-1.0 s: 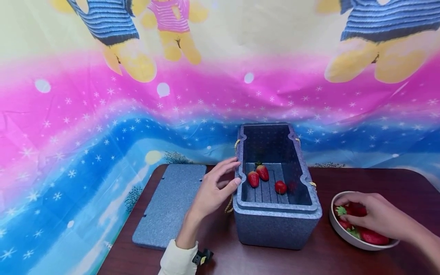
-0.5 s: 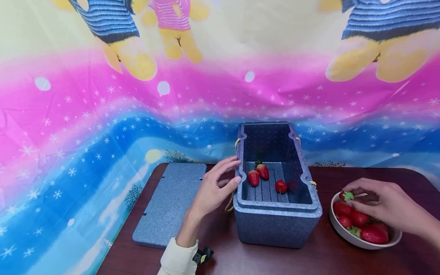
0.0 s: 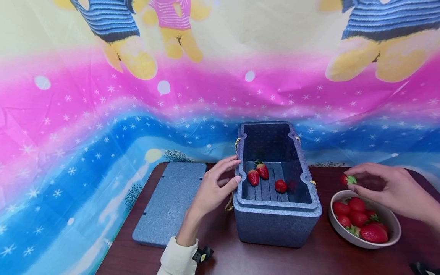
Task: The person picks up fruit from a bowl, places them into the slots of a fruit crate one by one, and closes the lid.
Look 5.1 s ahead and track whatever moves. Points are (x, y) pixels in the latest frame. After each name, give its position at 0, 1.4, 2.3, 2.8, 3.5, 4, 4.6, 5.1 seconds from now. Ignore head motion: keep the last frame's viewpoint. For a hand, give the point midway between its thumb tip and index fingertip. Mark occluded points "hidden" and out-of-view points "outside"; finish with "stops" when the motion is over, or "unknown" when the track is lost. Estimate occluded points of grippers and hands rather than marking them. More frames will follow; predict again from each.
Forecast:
small strawberry with green leaves: (348, 180) (316, 145) (286, 144) (274, 147) (262, 158) (262, 168) (265, 183) (265, 183)
right hand: (353, 185) (321, 146) (290, 144) (277, 148) (264, 160) (264, 167) (276, 152) (313, 154)

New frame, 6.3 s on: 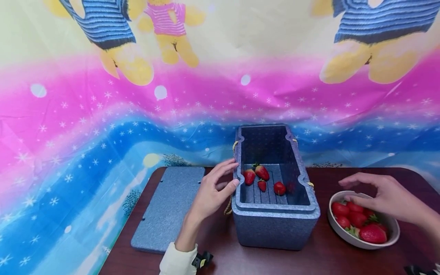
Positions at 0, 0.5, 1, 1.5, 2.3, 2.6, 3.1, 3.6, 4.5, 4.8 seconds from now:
round red fruit: (340, 209) (340, 209) (340, 209) (339, 210) (339, 212) (338, 210) (344, 197) (347, 188) (339, 168) (331, 157)
right hand: (346, 193) (349, 203) (343, 212) (340, 214) (340, 214) (340, 213) (349, 201) (352, 191) (342, 173) (336, 161)

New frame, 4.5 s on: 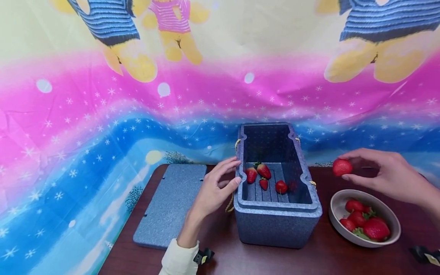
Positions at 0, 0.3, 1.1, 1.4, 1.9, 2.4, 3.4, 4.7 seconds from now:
round red fruit: (342, 167) (335, 156) (311, 145) (302, 144) (290, 144) (277, 145) (259, 162) hidden
right hand: (345, 172) (339, 161) (315, 150) (305, 147) (293, 145) (279, 148) (260, 164) (297, 154)

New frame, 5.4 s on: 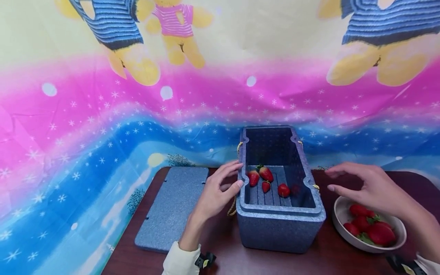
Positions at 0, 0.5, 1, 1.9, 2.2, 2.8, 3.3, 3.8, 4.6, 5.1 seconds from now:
large oblong strawberry: (381, 234) (381, 234) (381, 234) (381, 234) (380, 229) (379, 221) (374, 216) (364, 195) (337, 159) (318, 149)
right hand: (331, 183) (342, 196) (351, 199) (384, 231) (378, 231) (376, 223) (375, 219) (368, 200) (342, 161) (324, 152)

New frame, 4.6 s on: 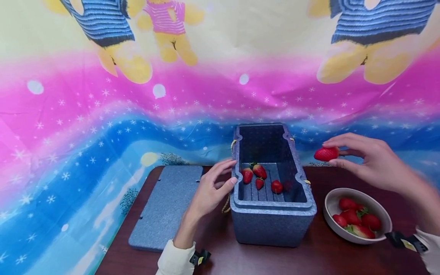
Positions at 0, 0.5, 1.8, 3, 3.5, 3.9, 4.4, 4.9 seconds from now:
large oblong strawberry: (327, 154) (309, 145) (277, 141) (257, 157) (252, 165) (263, 199) stops
right hand: (332, 157) (315, 149) (279, 143) (259, 160) (255, 166) (254, 164) (266, 152) (299, 153)

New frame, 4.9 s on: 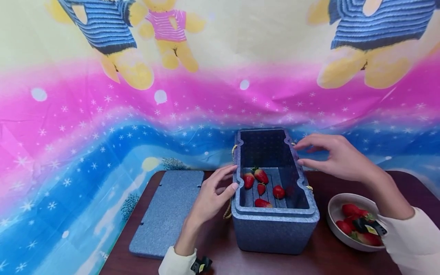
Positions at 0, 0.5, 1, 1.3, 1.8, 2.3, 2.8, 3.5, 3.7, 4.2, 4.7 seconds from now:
round red fruit with thin stem: (343, 227) (343, 227) (343, 227) (343, 227) (343, 227) (343, 226) (347, 220) (351, 191) (349, 184) (334, 163) (316, 153)
right hand: (300, 157) (321, 174) (342, 193) (352, 208) (350, 224) (344, 229) (347, 222) (353, 196) (350, 188) (336, 167) (318, 157)

